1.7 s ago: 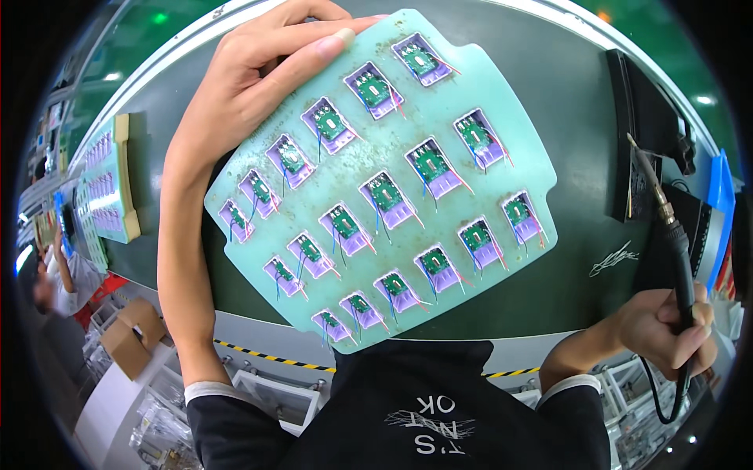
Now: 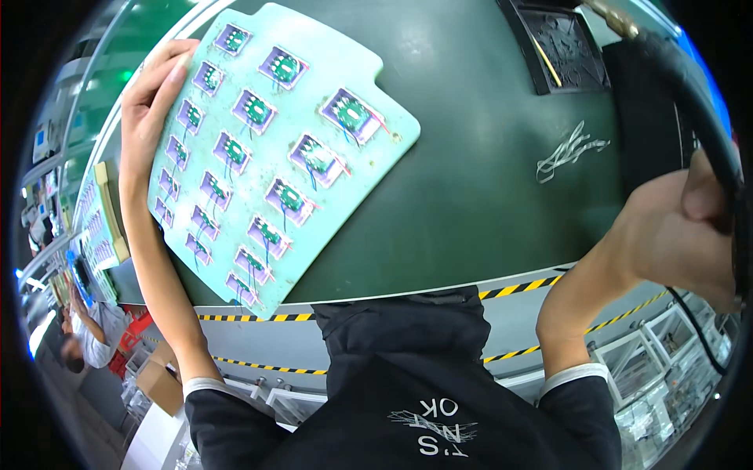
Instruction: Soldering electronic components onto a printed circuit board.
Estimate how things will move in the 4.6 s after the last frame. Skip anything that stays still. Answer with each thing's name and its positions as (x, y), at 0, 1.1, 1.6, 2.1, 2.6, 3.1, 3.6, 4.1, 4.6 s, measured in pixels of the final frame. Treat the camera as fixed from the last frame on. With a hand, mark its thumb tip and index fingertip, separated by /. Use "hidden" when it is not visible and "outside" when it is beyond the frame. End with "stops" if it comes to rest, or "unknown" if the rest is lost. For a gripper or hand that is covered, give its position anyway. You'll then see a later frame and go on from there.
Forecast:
mint green fixture tray of small circuit boards: (249, 159) (261, 144) (247, 133) (226, 149) (216, 177) (216, 183) (207, 188) (208, 198) (212, 163)
soldering iron with black handle: hidden (633, 147) (611, 135) (610, 139) (571, 19) (559, 32) (524, 39) (543, 40) (530, 26)
left hand: (186, 70)/(204, 56) (191, 81)/(211, 61) (190, 85)/(208, 59) (188, 95)/(209, 70) (190, 103)/(205, 82) (192, 105)/(203, 87) (189, 111)/(199, 92) (184, 112)/(192, 96) (193, 96)/(204, 74)

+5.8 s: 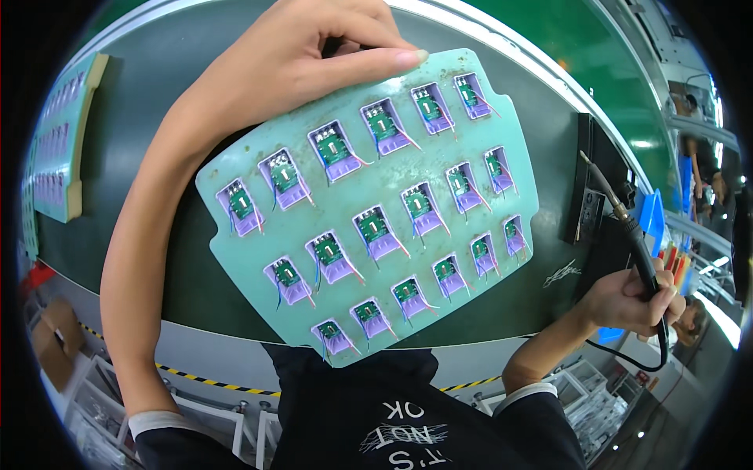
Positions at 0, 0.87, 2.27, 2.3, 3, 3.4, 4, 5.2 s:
mint green fixture tray of small circuit boards: (382, 211) (384, 227) (372, 220) (372, 220) (370, 221) (374, 222) (381, 219) (369, 230)
soldering iron with black handle: (634, 235) (609, 290) (477, 313) (475, 312) (472, 313) (534, 317) (670, 277) (655, 247)
left hand: (396, 83)/(435, 68) (420, 70)/(432, 58) (408, 70)/(419, 58) (407, 70)/(419, 58) (404, 69)/(412, 57) (411, 71)/(422, 59) (413, 65)/(420, 56) (399, 79)/(409, 67)
right hand: (673, 290)/(654, 292) (654, 366)/(638, 362) (541, 399)/(554, 371) (543, 391)/(553, 371) (538, 391)/(552, 373) (595, 411)/(598, 378) (694, 359)/(675, 353) (688, 313)/(669, 315)

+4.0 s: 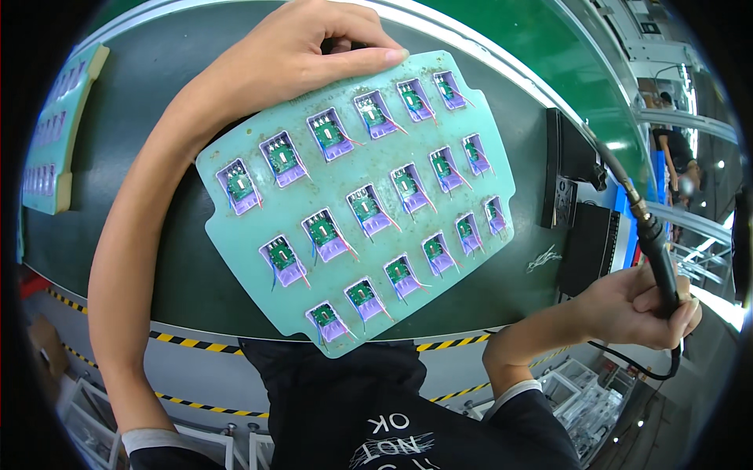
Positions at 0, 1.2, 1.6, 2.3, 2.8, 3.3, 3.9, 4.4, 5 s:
mint green fixture tray of small circuit boards: (365, 202) (353, 214) (351, 215) (414, 180) (365, 211) (362, 216) (363, 203) (380, 191) (409, 174)
soldering iron with black handle: (651, 235) (631, 211) (632, 217) (631, 202) (633, 199) (620, 200) (621, 185) (620, 186) (628, 189)
left hand: (392, 57)/(398, 51) (380, 68)/(388, 61) (377, 68)/(385, 59) (379, 58)/(418, 52) (397, 57)/(399, 55) (393, 58)/(393, 58) (389, 52)/(388, 52) (399, 55)/(403, 56) (420, 52)/(416, 54)
right hand: (691, 305)/(670, 306) (675, 266)/(656, 272) (674, 271)/(654, 280) (678, 255)/(657, 251) (675, 264)/(656, 270) (670, 250)/(652, 256) (674, 235)/(656, 244) (672, 236)/(653, 244) (669, 224)/(657, 232)

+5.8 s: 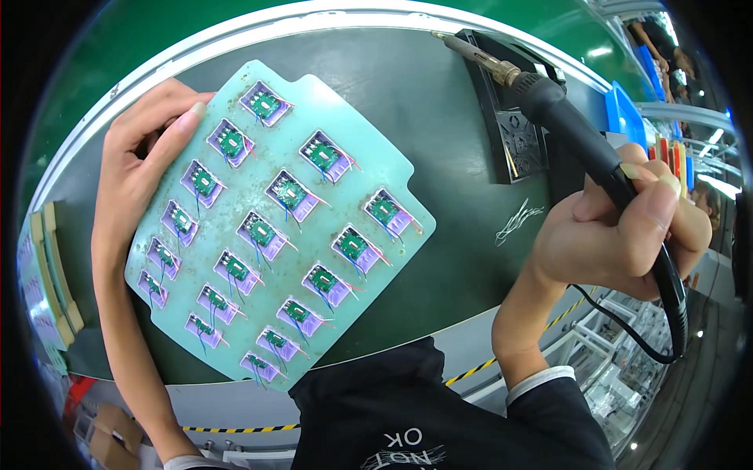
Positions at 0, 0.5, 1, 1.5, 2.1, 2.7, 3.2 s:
mint green fixture tray of small circuit boards: (271, 223) (276, 209) (281, 200) (272, 216) (265, 231) (241, 242) (241, 222)
soldering iron with black handle: (562, 123) (563, 129) (560, 134) (585, 142) (596, 159) (567, 207) (523, 225)
left hand: (196, 119)/(213, 109) (202, 115)/(218, 102) (202, 113)/(221, 96) (194, 112)/(211, 97) (190, 123)/(208, 108) (190, 135)/(204, 122) (198, 126)/(213, 114)
right hand: (668, 185)/(641, 184) (669, 219)/(628, 210) (666, 251)/(626, 225) (674, 270)/(632, 261) (670, 234)/(654, 227) (667, 271)/(642, 264) (631, 271)/(614, 267)

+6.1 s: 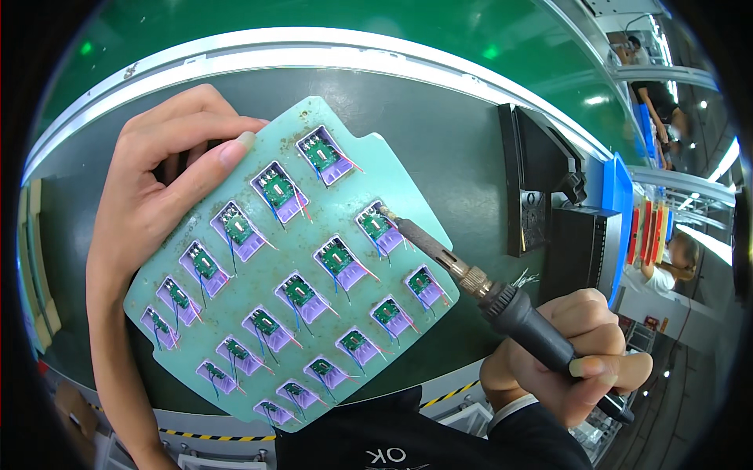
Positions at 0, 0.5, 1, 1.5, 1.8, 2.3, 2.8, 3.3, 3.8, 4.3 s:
mint green fixture tray of small circuit boards: (294, 268) (287, 270) (290, 268) (279, 269) (299, 266) (311, 269) (296, 299) (284, 303) (270, 346) (276, 377)
soldering iron with black handle: (512, 314) (491, 315) (484, 310) (478, 309) (545, 301) (614, 274) (626, 272) (613, 304) (581, 320) (588, 315)
left hand: (233, 152)/(254, 132) (234, 151)/(255, 132) (232, 151)/(256, 131) (229, 146)/(253, 126) (235, 143)/(262, 123) (234, 138)/(262, 115) (198, 138)/(232, 120) (119, 414)/(107, 354) (178, 435)/(152, 374) (162, 434)/(157, 367)
right hand: (590, 406)/(595, 364) (576, 397)/(581, 360) (567, 379)/(573, 357) (563, 374)/(572, 355) (629, 365)/(614, 350) (662, 348)/(653, 337) (666, 354)/(653, 346) (660, 370)/(644, 358) (636, 372)/(619, 371) (644, 357)/(631, 357)

